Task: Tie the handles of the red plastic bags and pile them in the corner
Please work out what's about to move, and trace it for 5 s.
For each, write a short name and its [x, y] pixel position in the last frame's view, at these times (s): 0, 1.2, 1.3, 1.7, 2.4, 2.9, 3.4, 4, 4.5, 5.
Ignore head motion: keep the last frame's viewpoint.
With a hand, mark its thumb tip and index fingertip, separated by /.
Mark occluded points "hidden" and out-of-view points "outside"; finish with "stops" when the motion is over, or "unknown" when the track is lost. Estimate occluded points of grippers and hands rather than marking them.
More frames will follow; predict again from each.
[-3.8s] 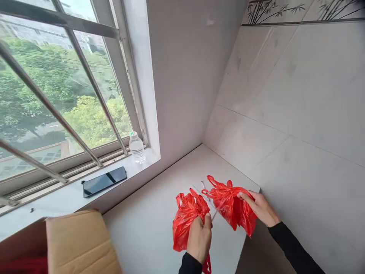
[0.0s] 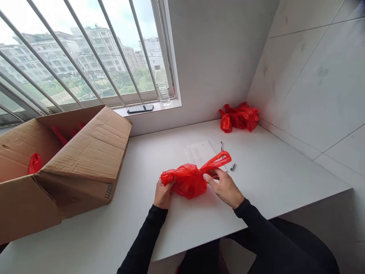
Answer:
red plastic bag of sweets: [188, 181] [164, 177] [165, 176] [166, 173] [160, 171] [171, 174] [173, 179] [167, 178] [169, 180] [170, 181]
left hand: [176, 177]/[176, 173] [155, 170]/[152, 166] [152, 168]/[152, 171] [158, 169]/[154, 163] [135, 168]/[147, 166] [163, 182]/[171, 179] [164, 180]/[164, 173] [150, 179]/[154, 161] [148, 177]/[153, 182] [154, 185]/[160, 181]
right hand: [204, 176]/[204, 175] [176, 167]/[176, 166] [181, 162]/[181, 163] [182, 162]/[183, 157] [172, 174]/[169, 167] [176, 184]/[169, 187] [178, 186]/[175, 179] [174, 182]/[170, 166] [170, 192]/[170, 185] [173, 183]/[170, 180]

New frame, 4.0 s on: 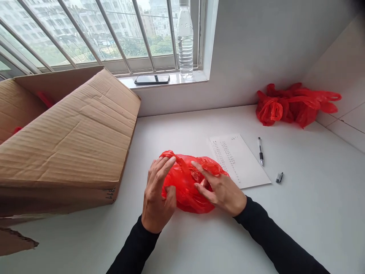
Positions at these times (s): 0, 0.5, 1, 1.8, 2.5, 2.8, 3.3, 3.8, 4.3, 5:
red plastic bag of sweets: [191, 183] [192, 184] [192, 184] [191, 185] [189, 187] [193, 192] [192, 188] [193, 185] [193, 182] [190, 183]
left hand: [166, 183]/[175, 160] [164, 180]/[170, 188] [170, 187]/[178, 182] [167, 180]/[179, 184] [165, 183]/[177, 178] [167, 187]/[180, 185] [169, 186]/[182, 187] [169, 185]/[182, 179] [168, 182]/[176, 170] [159, 170]/[153, 159]
right hand: [198, 186]/[192, 163] [191, 200]/[190, 188] [196, 187]/[190, 181] [192, 201]/[187, 194] [190, 199]/[184, 185] [186, 200]/[182, 194] [188, 205]/[184, 178] [190, 195]/[187, 177] [201, 178]/[203, 159] [224, 169]/[244, 152]

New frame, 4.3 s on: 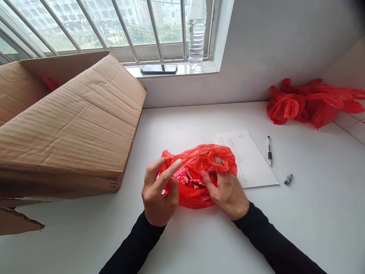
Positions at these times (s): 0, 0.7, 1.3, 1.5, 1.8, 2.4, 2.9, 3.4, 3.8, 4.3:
red plastic bag of sweets: [197, 177] [195, 176] [198, 160] [198, 161] [199, 164] [198, 170] [194, 167] [196, 169] [198, 139] [202, 143]
left hand: [171, 175]/[180, 163] [162, 162]/[156, 150] [154, 78]/[178, 82] [173, 96]/[193, 99] [192, 100]/[201, 102] [210, 121]/[197, 150] [202, 146]/[211, 138] [189, 133]/[218, 108] [167, 97]/[176, 102] [149, 92]/[163, 100]
right hand: [205, 173]/[208, 154] [232, 165]/[257, 149] [263, 84]/[252, 95] [250, 106]/[241, 109] [234, 121]/[221, 117] [215, 117]/[208, 114] [214, 107]/[196, 103] [210, 118]/[205, 126] [231, 109]/[232, 121] [247, 83]/[241, 97]

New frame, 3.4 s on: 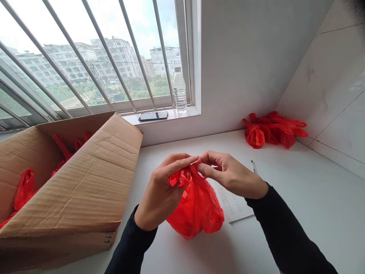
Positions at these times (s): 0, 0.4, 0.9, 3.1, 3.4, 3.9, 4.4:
red plastic bag of sweets: [196, 207] [194, 175] [198, 179] [160, 151] stops
red plastic bag of sweets: [255, 135] [255, 135] [255, 135] [201, 209] [192, 214] [180, 205] [189, 209]
left hand: [185, 178]/[202, 160] [166, 154]/[173, 153] [153, 150]/[164, 155] [187, 199]/[199, 200] [186, 200]/[186, 195] [167, 191]/[170, 188] [177, 200]/[160, 188]
right hand: [197, 167]/[195, 172] [214, 153]/[217, 160] [218, 138]/[217, 146] [231, 178]/[220, 177] [220, 182]/[214, 185] [217, 194]/[217, 198] [209, 200]/[208, 203]

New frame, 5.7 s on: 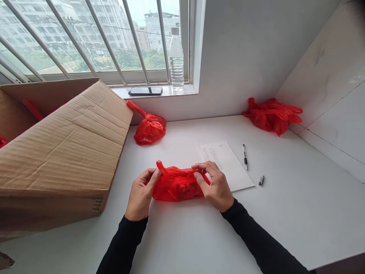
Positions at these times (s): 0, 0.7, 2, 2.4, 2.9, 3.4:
red plastic bag of sweets: [179, 184] [179, 186] [176, 197] [180, 195] [178, 189] [173, 199]
left hand: [161, 170]/[163, 173] [165, 173]/[161, 165] [153, 179]/[154, 188] [159, 187]/[162, 197] [143, 188]/[149, 194] [154, 203]/[140, 187]
right hand: [198, 173]/[193, 170] [199, 177]/[197, 165] [189, 191]/[200, 205] [193, 186]/[194, 163] [188, 185]/[187, 179] [187, 189]/[193, 195]

